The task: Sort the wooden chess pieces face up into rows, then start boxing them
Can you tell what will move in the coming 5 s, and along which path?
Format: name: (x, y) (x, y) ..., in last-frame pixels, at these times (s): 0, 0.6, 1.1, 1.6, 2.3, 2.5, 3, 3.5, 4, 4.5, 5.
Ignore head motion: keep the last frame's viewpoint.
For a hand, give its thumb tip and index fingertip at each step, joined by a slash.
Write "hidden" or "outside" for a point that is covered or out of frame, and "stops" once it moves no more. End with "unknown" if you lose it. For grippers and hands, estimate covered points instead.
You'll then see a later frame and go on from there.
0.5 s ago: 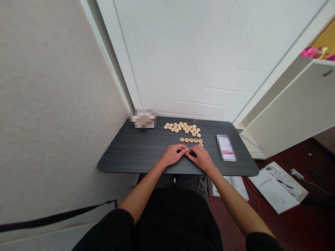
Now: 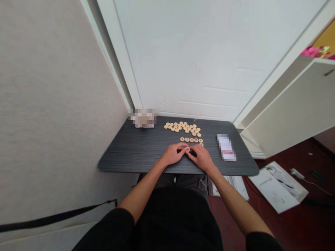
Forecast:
round wooden chess piece: (188, 149) (188, 148) (188, 148) (188, 148) (188, 148) (188, 148) (189, 148) (193, 146) (195, 145) stops
right hand: (188, 153)/(188, 150) (189, 153)/(188, 149) (189, 153)/(188, 147) (189, 152)/(187, 147) (189, 152)/(188, 147) (189, 151)/(188, 147) (191, 152)/(188, 149) (195, 149)/(193, 146) (196, 147)/(197, 148) (196, 146)/(197, 147) (201, 147)/(198, 145)

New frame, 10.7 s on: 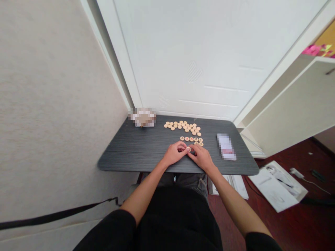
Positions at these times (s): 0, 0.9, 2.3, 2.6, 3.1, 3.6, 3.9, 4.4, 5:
left hand: (189, 150)/(187, 149) (188, 150)/(189, 146) (186, 149)/(188, 149) (187, 151)/(192, 148) (188, 153)/(194, 147) stops
right hand: (188, 153)/(188, 149) (190, 152)/(188, 143) (191, 150)/(188, 146) (195, 148)/(192, 145) (199, 148)/(196, 144) stops

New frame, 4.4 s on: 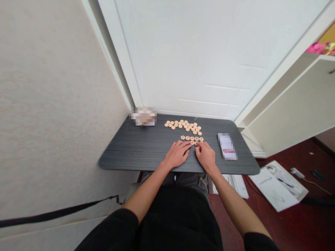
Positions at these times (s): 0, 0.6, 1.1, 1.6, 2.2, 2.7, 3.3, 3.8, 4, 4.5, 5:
round wooden chess piece: (181, 126) (181, 126) (180, 125) (179, 129) (182, 139) (189, 148) stops
left hand: (189, 151)/(195, 144) (188, 152)/(194, 145) (178, 131)/(184, 126) (179, 133)/(181, 132) (183, 141)/(184, 138) (190, 150)/(190, 147) (191, 149)/(190, 149) (190, 148)/(190, 149) (190, 148)/(190, 148) (189, 147)/(191, 146) (190, 149)/(188, 148)
right hand: (199, 147)/(197, 143) (200, 147)/(197, 143) (200, 147)/(197, 143) (200, 147)/(197, 143) (195, 149)/(192, 145) (191, 152)/(188, 149) (190, 152)/(189, 150) (189, 152)/(189, 150) (189, 152)/(189, 149) (190, 151)/(189, 147) (190, 153)/(187, 147)

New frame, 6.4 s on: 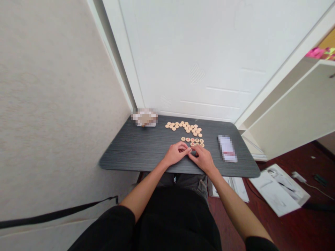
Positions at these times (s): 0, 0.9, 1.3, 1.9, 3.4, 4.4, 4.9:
right hand: (189, 154)/(190, 150) (191, 153)/(189, 148) (189, 154)/(189, 149) (191, 153)/(189, 147) (195, 151)/(192, 145) (195, 151)/(192, 145) (199, 147)/(196, 143)

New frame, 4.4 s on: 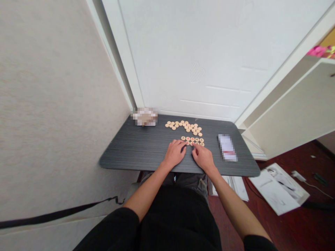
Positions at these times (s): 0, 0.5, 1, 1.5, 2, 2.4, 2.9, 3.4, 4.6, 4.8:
round wooden chess piece: (200, 134) (200, 134) (200, 134) (207, 140) (202, 148) (188, 149) stops
right hand: (195, 150)/(192, 145) (199, 146)/(196, 142) (207, 140)/(199, 135) (207, 142)/(206, 139) (202, 152)/(200, 147) (190, 148)/(186, 146) (188, 151)/(187, 146) stops

